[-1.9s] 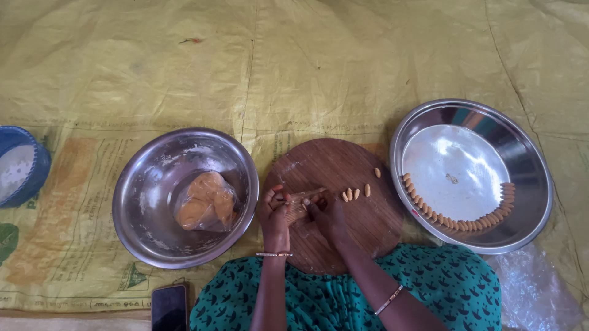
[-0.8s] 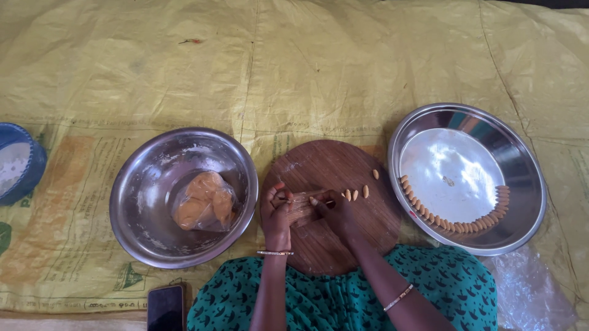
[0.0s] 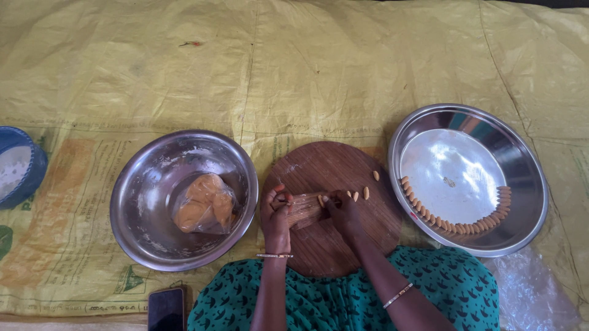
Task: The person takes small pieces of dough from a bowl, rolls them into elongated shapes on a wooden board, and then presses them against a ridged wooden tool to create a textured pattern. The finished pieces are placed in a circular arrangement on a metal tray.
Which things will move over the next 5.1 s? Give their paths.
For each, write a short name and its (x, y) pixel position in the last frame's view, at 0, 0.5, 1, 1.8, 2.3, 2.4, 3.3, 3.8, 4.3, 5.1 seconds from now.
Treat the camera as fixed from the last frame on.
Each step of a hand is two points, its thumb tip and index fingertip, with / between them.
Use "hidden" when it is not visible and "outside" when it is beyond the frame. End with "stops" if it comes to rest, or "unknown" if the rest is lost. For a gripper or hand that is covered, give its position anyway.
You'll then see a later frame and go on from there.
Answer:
ridged wooden tool: (304, 208) (289, 206) (301, 201) stops
small oval dough piece: (321, 200) (341, 196) (410, 179) (410, 173) (410, 169) (408, 169) (402, 182) stops
left hand: (288, 206)/(283, 186) (273, 214)/(261, 207) (296, 230)/(289, 219) (351, 231)/(355, 216) (370, 221)/(370, 212) stops
right hand: (324, 197)/(325, 197) (340, 196)/(337, 195) (399, 195)/(408, 190) (421, 196)/(415, 185) (415, 167)/(408, 163) (413, 168)/(406, 162) (405, 178)/(404, 176) (407, 179)/(404, 176) (403, 179)/(400, 176) (367, 184)/(372, 174)

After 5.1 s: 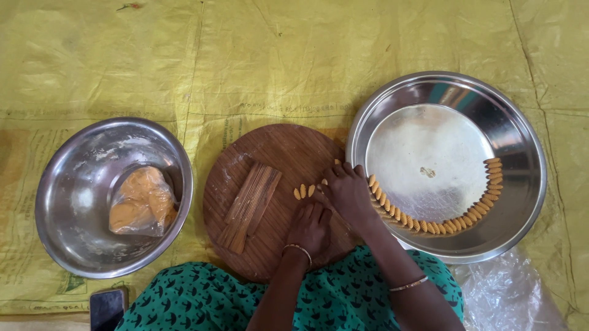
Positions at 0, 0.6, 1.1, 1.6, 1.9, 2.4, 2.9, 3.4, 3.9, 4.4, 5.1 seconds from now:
small oval dough piece: (324, 183) (380, 157) (368, 166) (368, 172) (368, 173) (375, 190) stops
small oval dough piece: (311, 190) (311, 190) (311, 190) (311, 190) (311, 190) (311, 190) (311, 191) (352, 148) (371, 157) (368, 161) hidden
right hand: (322, 188)/(328, 176) (378, 161)/(378, 154) (372, 167)/(372, 162) (370, 169)/(374, 163) (370, 168)/(374, 164) (321, 176)/(320, 172) (313, 194)/(310, 183) (358, 157)/(351, 146) (375, 157)/(374, 151) (374, 159)/(371, 154) (359, 152)/(364, 147)

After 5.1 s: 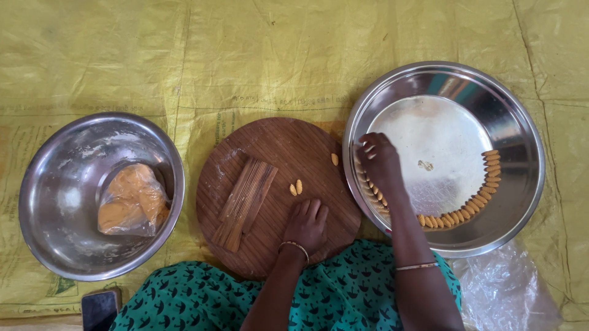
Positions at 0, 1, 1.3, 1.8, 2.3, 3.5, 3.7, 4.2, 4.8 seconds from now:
small oval dough piece: (334, 159) (327, 160) (324, 160) (368, 163) (368, 165) stops
small oval dough piece: (299, 187) (299, 187) (299, 187) (299, 187) (299, 187) (299, 187) (299, 187) (300, 188) (366, 156)
right hand: (356, 148)/(361, 143) (329, 163)/(330, 155) (328, 162)/(326, 152) (373, 163)/(368, 159) (373, 164)/(368, 159) (369, 154)/(368, 149) (317, 177)/(309, 171) (306, 190)/(300, 179) (375, 152)/(368, 150)

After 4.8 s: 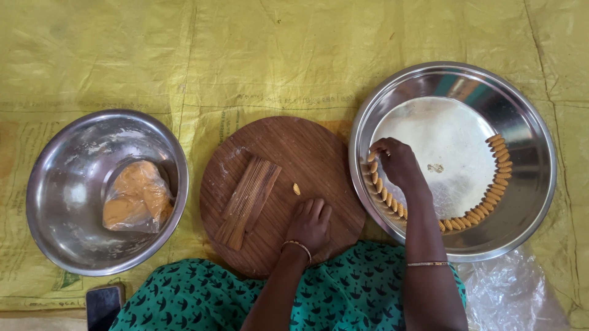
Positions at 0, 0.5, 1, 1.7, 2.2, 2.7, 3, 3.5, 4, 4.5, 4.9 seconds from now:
right hand: (381, 152)/(373, 149) (378, 154)/(372, 150) (374, 153)/(374, 151) (385, 167)/(383, 166) (380, 176)/(381, 171) (382, 177)/(383, 174) (384, 182)/(384, 176) (382, 170)/(382, 167) (380, 174)/(384, 172) (379, 163)/(379, 161) (376, 167)/(378, 164)

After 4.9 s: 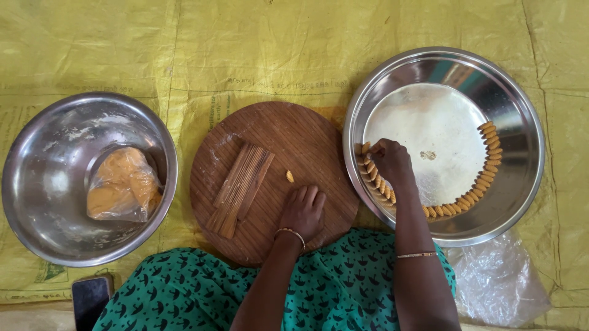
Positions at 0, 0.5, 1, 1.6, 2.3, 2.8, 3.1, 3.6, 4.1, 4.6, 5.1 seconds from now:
small oval dough piece: (290, 177) (290, 177) (290, 177) (289, 177) (372, 137) (368, 146) stops
right hand: (371, 154)/(373, 151) (375, 142)/(370, 137) (373, 150)/(370, 147) (289, 177)/(287, 164) (373, 137)/(369, 129) (376, 146)/(371, 139) (377, 148)/(370, 141) (373, 145)/(371, 142) (373, 142)/(372, 142) (375, 143)/(376, 142) (381, 137)/(379, 136)

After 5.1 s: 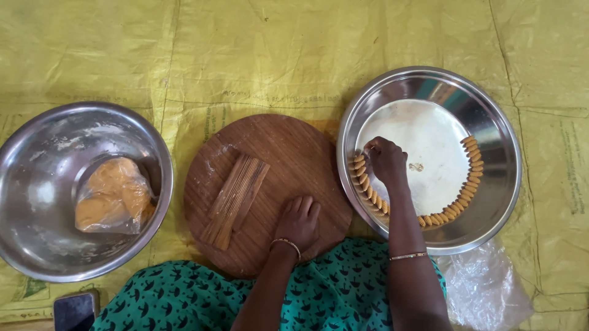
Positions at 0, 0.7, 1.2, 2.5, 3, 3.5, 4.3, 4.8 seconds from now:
right hand: (369, 149)/(367, 148) (375, 179)/(372, 176) (377, 187)/(378, 183) (373, 176)/(374, 175) (369, 175)/(373, 174) (368, 165)/(371, 166) stops

